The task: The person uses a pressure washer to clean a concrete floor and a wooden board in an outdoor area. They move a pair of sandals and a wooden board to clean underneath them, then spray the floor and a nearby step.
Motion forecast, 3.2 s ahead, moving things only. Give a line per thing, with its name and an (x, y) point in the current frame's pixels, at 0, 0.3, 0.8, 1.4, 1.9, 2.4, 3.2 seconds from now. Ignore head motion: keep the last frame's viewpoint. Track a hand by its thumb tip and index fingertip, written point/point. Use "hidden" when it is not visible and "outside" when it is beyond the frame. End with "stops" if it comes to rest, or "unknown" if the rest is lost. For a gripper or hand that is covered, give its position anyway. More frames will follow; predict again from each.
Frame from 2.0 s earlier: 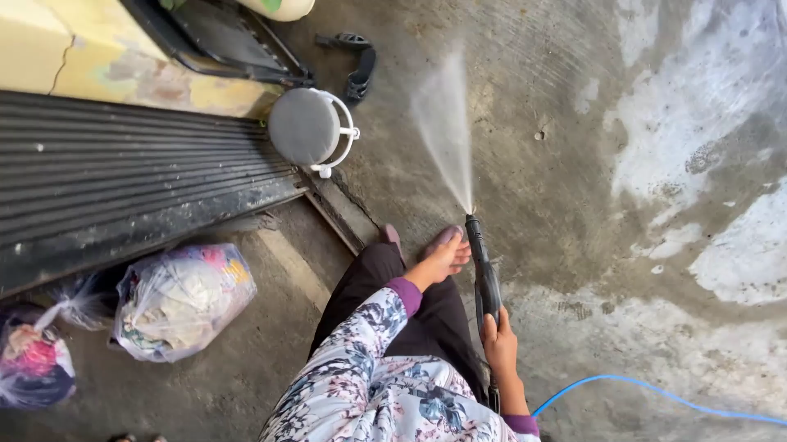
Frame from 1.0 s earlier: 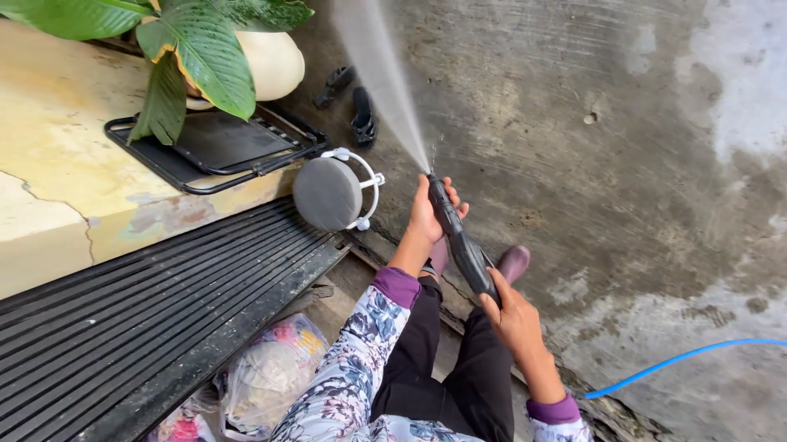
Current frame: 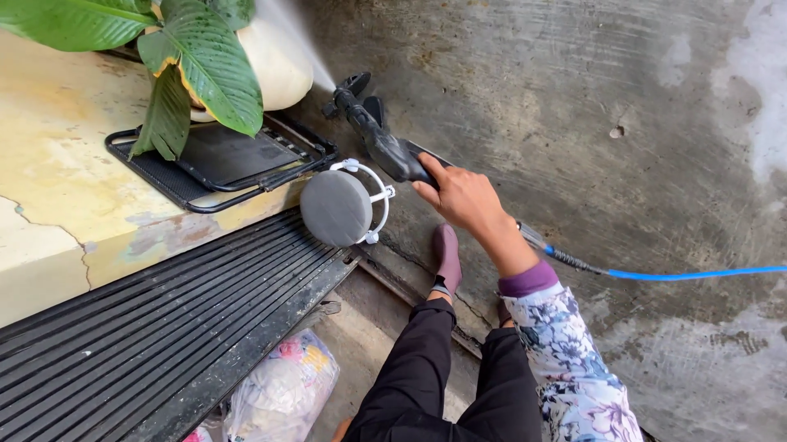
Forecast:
black pressure washer spray gun: (386, 149) (382, 124) (380, 111) (395, 154) (313, 214) (283, 218) (371, 153)
left hand: (371, 391)/(371, 394) (361, 410)/(367, 409) (362, 404)/(366, 403) (366, 396)/(369, 393) (380, 393)/(388, 391) (410, 401)/(419, 400) (387, 355)/(391, 353)
right hand: (416, 185)/(423, 155) (408, 164)/(418, 137) (404, 153)/(415, 126) (412, 187)/(416, 176) (332, 239)/(345, 217) (302, 240)/(313, 214) (385, 190)/(391, 191)

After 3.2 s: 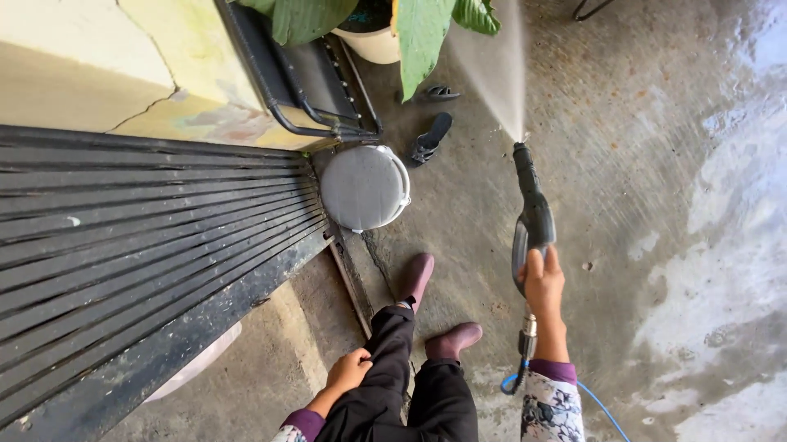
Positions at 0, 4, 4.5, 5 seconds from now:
black pressure washer spray gun: (536, 217) (571, 251) (549, 168) (484, 112)
black sandal: (430, 138) (409, 131) (423, 137) (423, 137)
left hand: (369, 363)/(370, 361) (427, 130)/(416, 123) (476, 149)/(477, 138) (480, 147)/(481, 140)
right hand: (534, 255)/(527, 254) (572, 273)/(562, 277) (541, 197)/(543, 196) (487, 134)/(499, 119)

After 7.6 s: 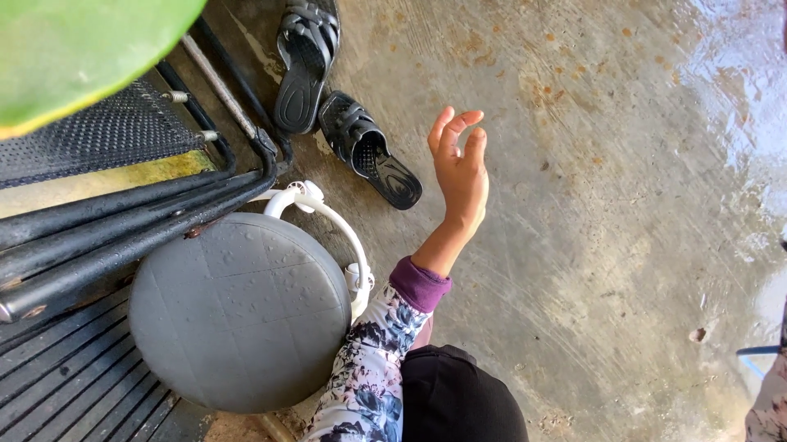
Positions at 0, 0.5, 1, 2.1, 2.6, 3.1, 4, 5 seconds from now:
black pressure washer spray gun: hidden hidden outside (733, 332) outside outside outside outside
left hand: (481, 132)/(482, 121) (483, 130)/(485, 118) (473, 136)/(476, 118) (455, 156)/(439, 136) (479, 162)/(484, 148) (455, 154)/(453, 146) (493, 181)/(497, 172) (448, 167)/(448, 156)

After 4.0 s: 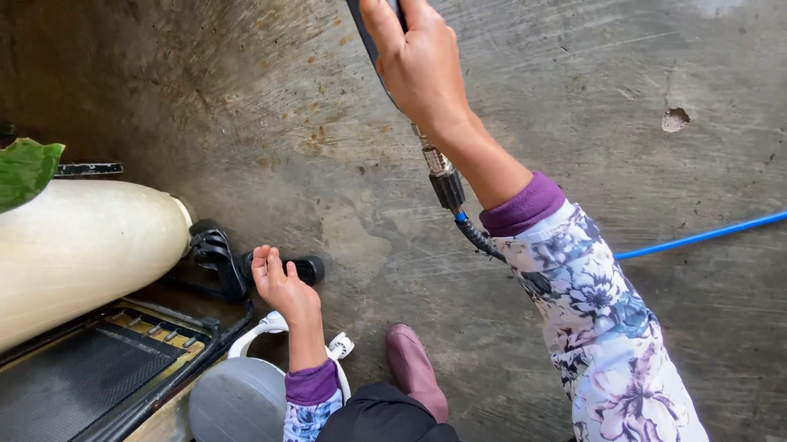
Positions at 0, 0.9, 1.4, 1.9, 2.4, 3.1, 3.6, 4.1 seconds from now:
black pressure washer spray gun: (375, 18) (344, 19) (329, 20) outside (498, 41) outside hidden hidden
left hand: (271, 258)/(267, 253) (268, 266)/(262, 261) (268, 270)/(260, 263) (267, 264)/(259, 258) (275, 240)/(262, 229) outside outside outside
right hand: (365, 6)/(359, 2) (289, 25)/(321, 26) (340, 52)/(352, 11) (447, 24)/outside (533, 121)/(556, 51) outside unknown

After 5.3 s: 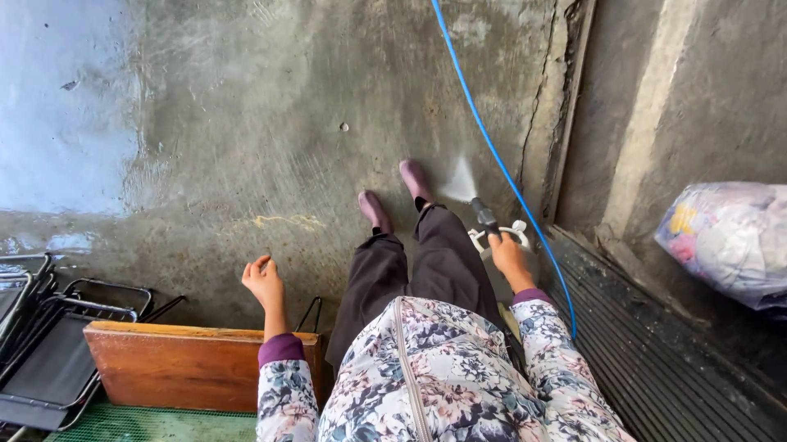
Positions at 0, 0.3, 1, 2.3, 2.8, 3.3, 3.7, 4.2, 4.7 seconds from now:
black pressure washer spray gun: (486, 219) (503, 199) (545, 193) (555, 145) (523, 57) (493, 137) (485, 133) (442, 156) (468, 146)
left hand: (277, 266)/(272, 259) (297, 265)/(293, 259) (320, 224)/(316, 216) (338, 221)/(334, 215) (333, 242)/(328, 237) (356, 273)/(350, 267) (339, 272)/(334, 266) (345, 285)/(339, 280) (341, 275)/(334, 269)
right hand: (489, 233)/(499, 234) (503, 210)/(509, 217) (541, 210)/(534, 219) (553, 162)/(551, 168) (533, 88)/(537, 85) (501, 156)/(506, 154) (498, 156)/(504, 148) (455, 170)/(463, 160) (488, 171)/(495, 159)

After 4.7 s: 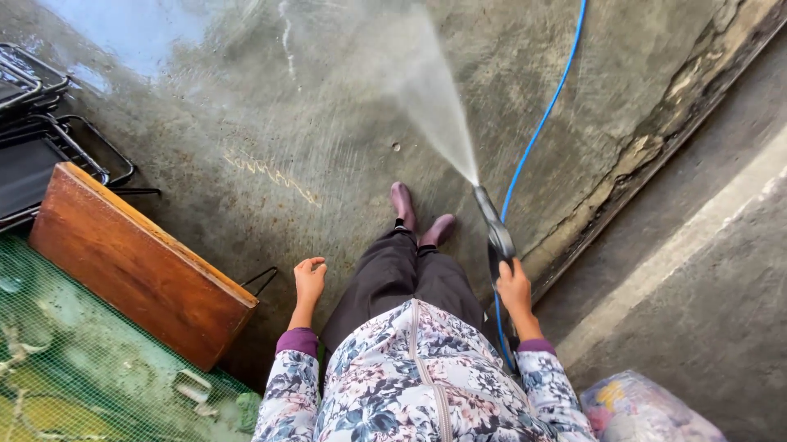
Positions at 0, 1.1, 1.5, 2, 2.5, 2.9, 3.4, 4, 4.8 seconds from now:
black pressure washer spray gun: (497, 233) (475, 192) (405, 161) (416, 200) (367, 173) (526, 188) (509, 81) (628, 101) (680, 115)
left hand: (328, 267)/(325, 259) (298, 241)/(297, 236) (290, 247)/(290, 243) (292, 251)/(292, 248) (291, 249)/(291, 246) (293, 219)/(295, 215) (325, 196)/(323, 194) (393, 105)/(393, 101) (420, 72)/(417, 70)
right hand: (500, 263)/(510, 257) (478, 209)/(488, 209) (416, 181)/(430, 176) (426, 214)/(439, 210) (384, 190)/(396, 181) (527, 200)/(538, 203) (518, 102)/(525, 103) (631, 120)/(624, 132) (674, 135)/(663, 145)

